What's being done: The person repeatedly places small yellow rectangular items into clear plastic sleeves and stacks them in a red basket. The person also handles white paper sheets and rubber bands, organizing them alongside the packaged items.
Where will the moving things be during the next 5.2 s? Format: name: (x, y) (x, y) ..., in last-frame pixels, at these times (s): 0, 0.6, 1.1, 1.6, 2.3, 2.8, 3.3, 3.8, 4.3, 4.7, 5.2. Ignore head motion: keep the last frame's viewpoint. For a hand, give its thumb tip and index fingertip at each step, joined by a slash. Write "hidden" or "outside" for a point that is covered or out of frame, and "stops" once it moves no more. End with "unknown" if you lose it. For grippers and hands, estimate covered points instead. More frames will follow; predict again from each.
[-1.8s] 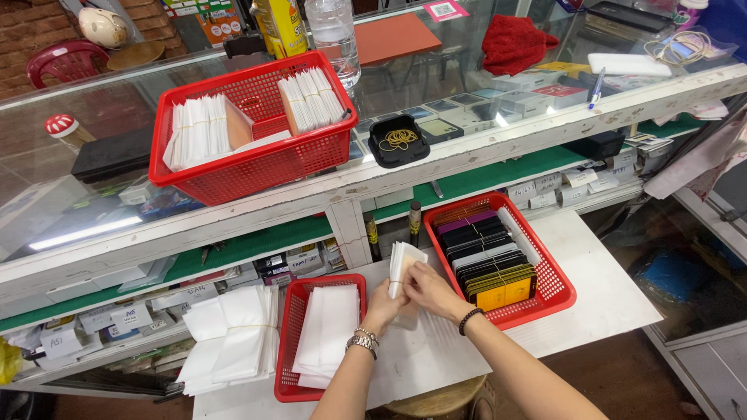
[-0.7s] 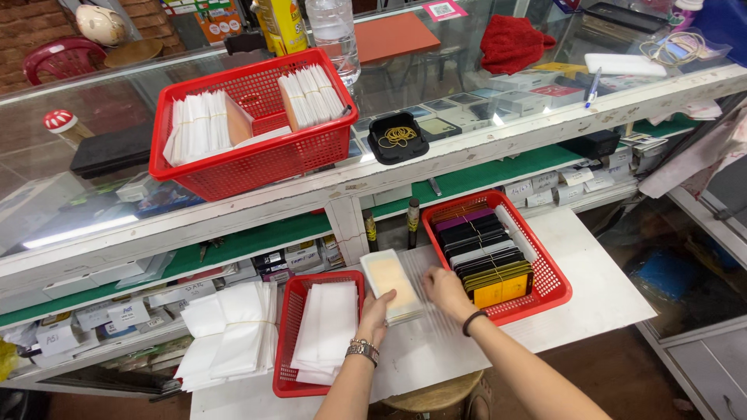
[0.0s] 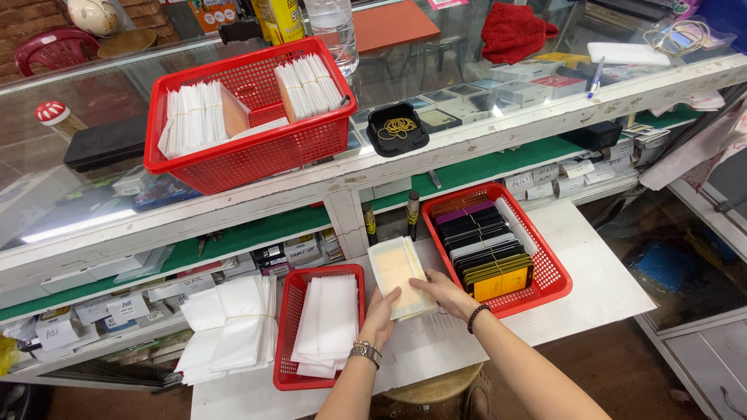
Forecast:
stack of sleeved phone glass panels: (400, 276) (416, 244) (415, 248) (411, 251) (404, 238) (413, 256) (409, 251) (402, 254) (387, 262) (395, 287) (398, 303)
yellow phone glass panel: hidden hidden hidden hidden hidden hidden hidden hidden (394, 263) (397, 289) (396, 279)
translucent white sleeve: hidden hidden hidden hidden hidden hidden hidden hidden (394, 263) (397, 289) (396, 279)
left hand: (400, 284)/(395, 274) (369, 261)/(364, 254) (379, 265)/(374, 255) (378, 264)/(367, 249) (424, 274)/(413, 245) (380, 257)/(372, 234) (395, 258)/(386, 240) (400, 258)/(384, 251) (392, 266)/(397, 255) (393, 279)/(374, 273) (394, 259)/(389, 257)
right hand: (411, 277)/(414, 273) (430, 252)/(427, 245) (429, 254)/(426, 245) (426, 255)/(425, 247) (423, 260)/(420, 249) (422, 261)/(423, 253) (420, 258)/(421, 249) (405, 261)/(414, 250) (404, 270)/(404, 258) (402, 291)/(403, 287) (415, 268)/(409, 268)

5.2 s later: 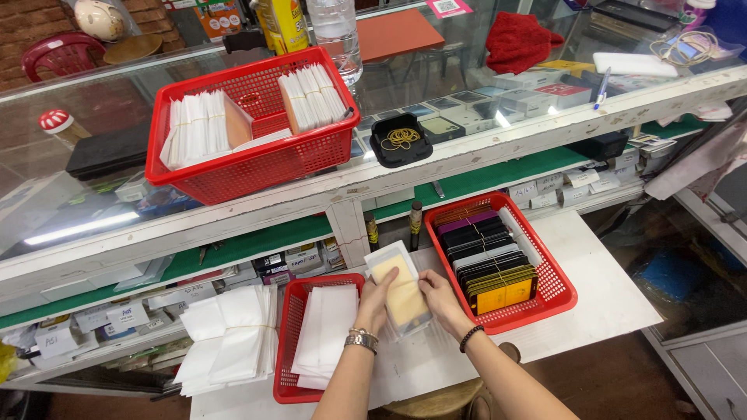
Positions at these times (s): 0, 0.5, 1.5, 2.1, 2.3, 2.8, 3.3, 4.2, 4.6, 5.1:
yellow phone glass panel: (398, 289) (407, 269) (487, 255) (487, 255) (487, 255) (487, 255) hidden hidden hidden hidden
translucent white sleeve: (398, 289) (408, 280) (333, 329) (323, 328) (323, 328) (323, 328) hidden hidden hidden hidden
yellow phone glass panel: hidden hidden (397, 299) (386, 278) (393, 274) (401, 292) (493, 243) (483, 250) stops
translucent white sleeve: hidden hidden (397, 299) (387, 278) (393, 274) (401, 291) (330, 313) (321, 331) stops
left hand: (396, 268)/(391, 266) (413, 272)/(415, 268) (350, 309)/(325, 269) (375, 260)/(379, 255) (383, 261)/(390, 259) (408, 276)/(410, 276) (326, 300)/(317, 299) (369, 285)/(357, 269) (396, 273)/(398, 273) (397, 282)/(401, 280)
right hand: (417, 278)/(411, 278) (422, 258)/(424, 246) (396, 304)/(414, 277) (403, 282)/(402, 278) (406, 273)/(406, 269) (420, 263)/(418, 260) (510, 238)/(521, 222) (409, 301)/(423, 284) (412, 274)/(411, 266) (405, 255)/(411, 251)

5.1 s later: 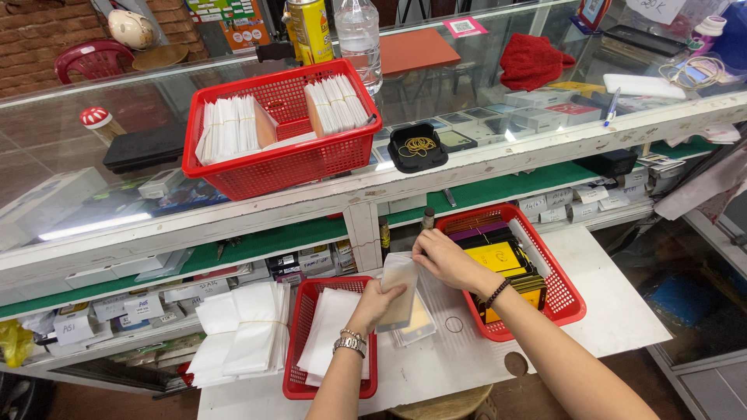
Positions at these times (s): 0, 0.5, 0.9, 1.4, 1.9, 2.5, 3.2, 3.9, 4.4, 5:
yellow phone glass panel: (397, 293) (406, 295) (499, 252) (491, 262) (491, 262) (491, 262) (491, 262) hidden hidden hidden
translucent white sleeve: (397, 292) (406, 294) (341, 308) (333, 331) (327, 330) (327, 330) (327, 330) hidden hidden hidden
yellow phone glass panel: hidden hidden (405, 305) (405, 305) (411, 278) (402, 295) (445, 247) (493, 262) stops
translucent white sleeve: hidden hidden (405, 305) (405, 305) (411, 278) (402, 295) (392, 300) (334, 329) (327, 328) (327, 328)
yellow phone glass panel: hidden hidden hidden hidden hidden hidden hidden (406, 305) (406, 298) (406, 282)
translucent white sleeve: hidden hidden hidden hidden hidden hidden hidden (406, 305) (406, 298) (405, 282)
left hand: (405, 288)/(409, 286) (414, 294)/(414, 294) (345, 300)/(336, 292) (364, 299)/(336, 274) (377, 284)/(347, 269) (413, 282)/(413, 284) (401, 293)/(397, 294) (362, 296)/(333, 271) (378, 287)/(360, 269) (412, 277)/(413, 282)
right hand: (415, 260)/(421, 256) (424, 263)/(427, 260) (530, 240)/(537, 232) (423, 290)/(425, 275) (423, 286)/(425, 281) (412, 261)/(416, 255) (473, 227)/(470, 226) (427, 280)/(433, 265) (426, 289)/(427, 287) (420, 249)/(421, 241)

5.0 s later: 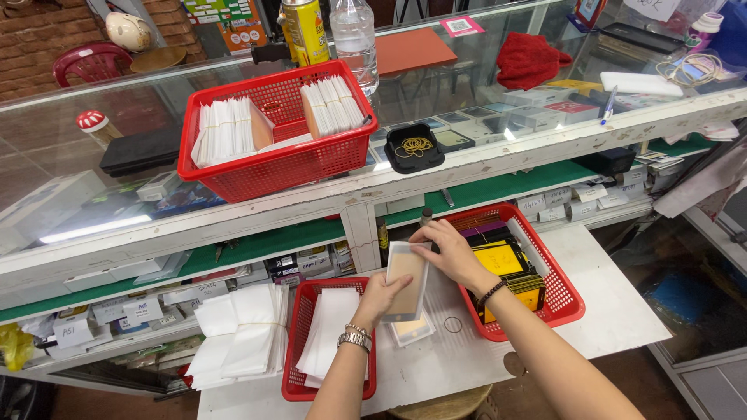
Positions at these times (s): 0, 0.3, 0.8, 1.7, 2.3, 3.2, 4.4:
yellow phone glass panel: (404, 282) (403, 288) (454, 229) (492, 269) (492, 269) (492, 269) hidden
translucent white sleeve: (404, 282) (403, 287) (391, 295) (328, 332) (328, 332) (328, 332) hidden
yellow phone glass panel: hidden hidden (409, 315) (402, 303) (400, 285) (426, 279) (490, 265)
translucent white sleeve: hidden hidden (409, 315) (402, 303) (400, 285) (416, 295) (324, 332)
left hand: (410, 277)/(412, 282) (411, 282)/(411, 286) (392, 293)/(390, 296) (381, 288)/(358, 262) (406, 278)/(409, 279) (425, 291)/(423, 294) (375, 282)/(352, 268)
right hand: (418, 249)/(419, 241) (417, 252)/(420, 246) (485, 213)/(485, 211) (403, 322)/(423, 291) (416, 255)/(417, 242) (448, 247)/(449, 245) (422, 286)/(427, 287)

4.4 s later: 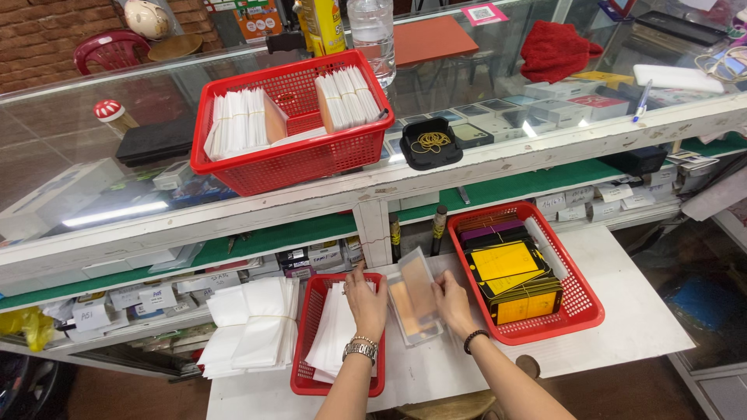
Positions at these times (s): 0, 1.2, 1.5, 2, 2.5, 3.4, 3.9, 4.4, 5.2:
yellow phone glass panel: (419, 283) (507, 239) (500, 263) (507, 262) (507, 262) (507, 262) hidden hidden hidden
translucent white sleeve: (419, 283) (382, 301) (351, 321) (337, 328) (337, 328) (337, 328) hidden hidden hidden
yellow phone glass panel: hidden (414, 306) (414, 306) (413, 301) (408, 288) (418, 294) (505, 259) stops
translucent white sleeve: hidden (414, 306) (414, 306) (413, 301) (408, 286) (418, 293) (352, 308) (340, 329) (337, 325)
yellow phone glass panel: hidden hidden hidden hidden hidden hidden (414, 305) (414, 305) (412, 289)
translucent white sleeve: hidden hidden hidden hidden hidden hidden (414, 305) (414, 305) (412, 289)
left hand: (386, 278)/(362, 263) (388, 289)/(385, 285) (354, 316)/(325, 290) (377, 292)/(351, 268) (412, 273)/(414, 271) (429, 287)/(428, 291) (357, 298)/(338, 282) (371, 294)/(341, 268) (414, 278)/(419, 278)
right hand: (433, 283)/(439, 284) (542, 222)/(550, 218) (510, 259)/(534, 240) (413, 315)/(431, 290) (426, 279)/(425, 281) (436, 266)/(435, 260) (519, 245)/(541, 226) (424, 296)/(433, 280) (433, 256)/(433, 243)

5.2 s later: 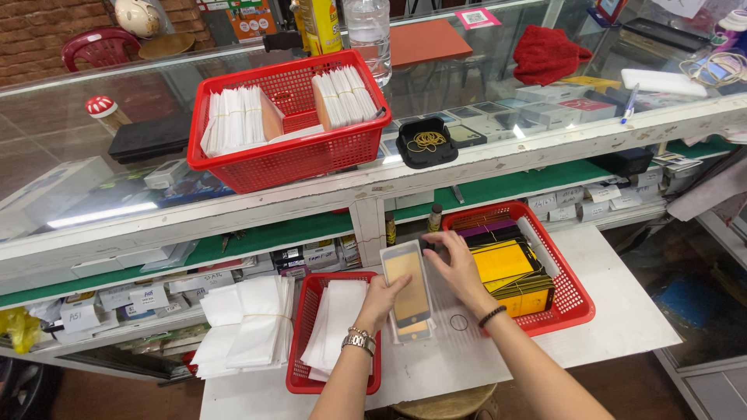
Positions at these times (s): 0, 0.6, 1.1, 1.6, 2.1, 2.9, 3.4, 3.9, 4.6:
yellow phone glass panel: (407, 287) (408, 292) (498, 229) (502, 263) stops
translucent white sleeve: (407, 287) (408, 292) (383, 305) (342, 324) (332, 326) stops
yellow phone glass panel: hidden hidden (408, 307) (408, 307) (404, 306) (419, 288) (408, 292) (407, 293) (435, 282)
translucent white sleeve: hidden hidden (408, 307) (408, 307) (404, 306) (419, 288) (409, 291) (407, 292) (427, 296)
left hand: (409, 277)/(413, 277) (418, 285)/(419, 286) (388, 298)/(386, 299) (355, 308)/(323, 274) (375, 293)/(352, 268) (383, 287)/(363, 270) (418, 280)/(419, 283) (417, 284)/(418, 288) (436, 294)/(431, 295)
right hand: (428, 255)/(428, 242) (427, 263)/(427, 257) (532, 210)/(532, 210) (468, 253)/(476, 233) (412, 297)/(420, 293) (418, 289)/(424, 284) (419, 258)/(421, 250) (424, 265)/(429, 260) (454, 253)/(461, 249)

